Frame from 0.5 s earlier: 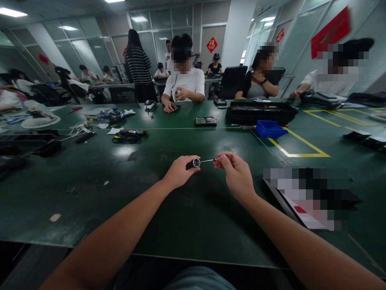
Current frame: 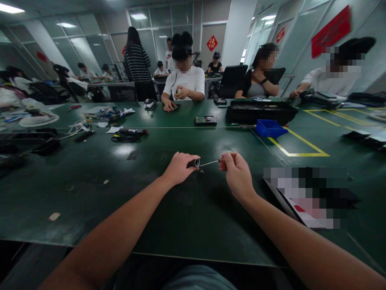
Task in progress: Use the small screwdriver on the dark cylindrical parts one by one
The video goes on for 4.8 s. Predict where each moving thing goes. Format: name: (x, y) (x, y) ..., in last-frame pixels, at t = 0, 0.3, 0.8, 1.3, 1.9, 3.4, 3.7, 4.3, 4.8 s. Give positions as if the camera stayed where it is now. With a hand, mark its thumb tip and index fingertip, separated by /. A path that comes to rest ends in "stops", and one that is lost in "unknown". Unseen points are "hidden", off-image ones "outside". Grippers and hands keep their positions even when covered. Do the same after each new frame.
dark cylindrical connector: (194, 163) (191, 159) (194, 167) (193, 167) (152, 149) hidden hidden hidden hidden
dark cylindrical connector: hidden hidden hidden hidden hidden hidden (88, 159) (184, 155) (196, 166)
left hand: (198, 168)/(201, 159) (196, 164)/(196, 158) (199, 168)/(201, 166) (201, 171)/(198, 169) (156, 140)/(157, 142) unknown
right hand: (225, 153)/(221, 158) (225, 153)/(222, 153) (224, 154)/(221, 154) (223, 154)/(220, 154) (224, 154)/(220, 154) (220, 155)/(218, 156) (220, 155)/(217, 156) (217, 156)/(217, 160) (223, 154)/(222, 162)

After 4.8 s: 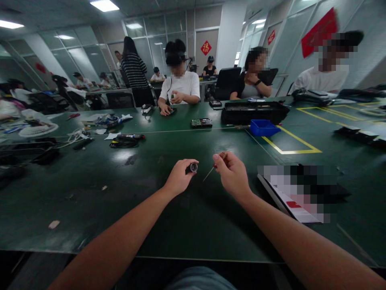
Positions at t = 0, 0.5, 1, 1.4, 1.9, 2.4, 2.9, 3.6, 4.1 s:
small screwdriver: (213, 168) (211, 160) (211, 160) (208, 164) (209, 164) (209, 164) (212, 159) stops
right hand: (215, 155)/(215, 163) (216, 155)/(214, 156) (214, 155)/(214, 160) (208, 160)/(217, 169) (208, 163)/(206, 162) (212, 160)/(207, 155) (220, 152)/(215, 156) stops

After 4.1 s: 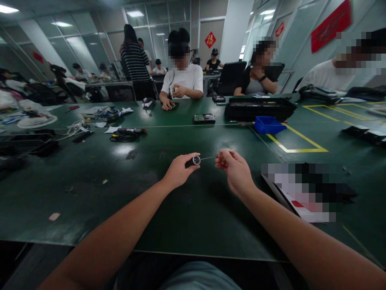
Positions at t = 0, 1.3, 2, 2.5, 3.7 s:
left hand: (198, 166)/(201, 154) (197, 167)/(199, 156) (197, 164)/(201, 154) (196, 165)/(197, 156) (213, 191)/(215, 190)
right hand: (222, 150)/(220, 153) (217, 153)/(212, 159) (225, 148)/(220, 151) (226, 149)/(222, 152) (223, 150)/(221, 149)

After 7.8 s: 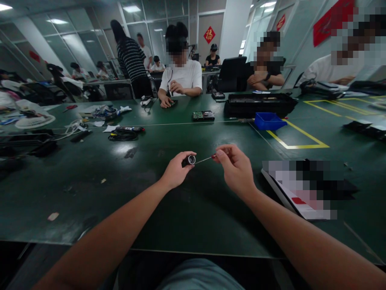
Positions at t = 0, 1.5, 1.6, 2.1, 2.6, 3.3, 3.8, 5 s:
right hand: (217, 151)/(215, 152) (209, 162)/(206, 161) (209, 160)/(205, 155) (211, 154)/(206, 156) (210, 159)/(206, 153) (225, 145)/(219, 150) (222, 147)/(219, 150) (216, 153)/(214, 154)

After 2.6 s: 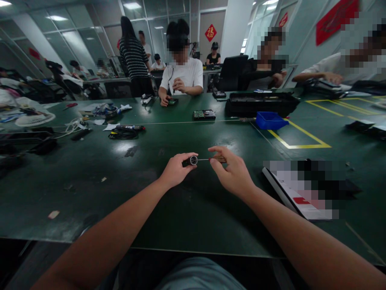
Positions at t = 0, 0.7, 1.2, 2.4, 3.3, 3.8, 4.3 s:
dark cylindrical connector: (191, 161) (193, 161) (192, 160) (193, 163) (186, 153) (192, 161) hidden
left hand: (195, 166)/(198, 155) (197, 164)/(201, 154) (196, 165)/(200, 155) (196, 167)/(201, 157) (193, 158)/(191, 148) (198, 162)/(198, 157) (201, 169)/(202, 168)
right hand: (211, 159)/(207, 152) (227, 145)/(220, 149) (224, 146)/(220, 149) (218, 152)/(215, 153) (215, 151)/(213, 153) stops

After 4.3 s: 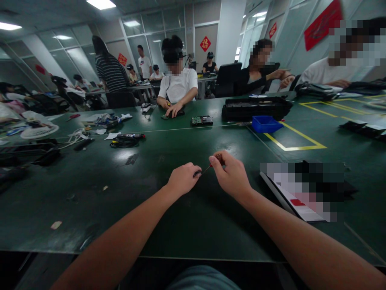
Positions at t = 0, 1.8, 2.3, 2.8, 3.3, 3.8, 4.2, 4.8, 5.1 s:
dark cylindrical connector: hidden hidden hidden hidden (51, 179) (116, 159) (157, 156) (188, 170) (186, 167)

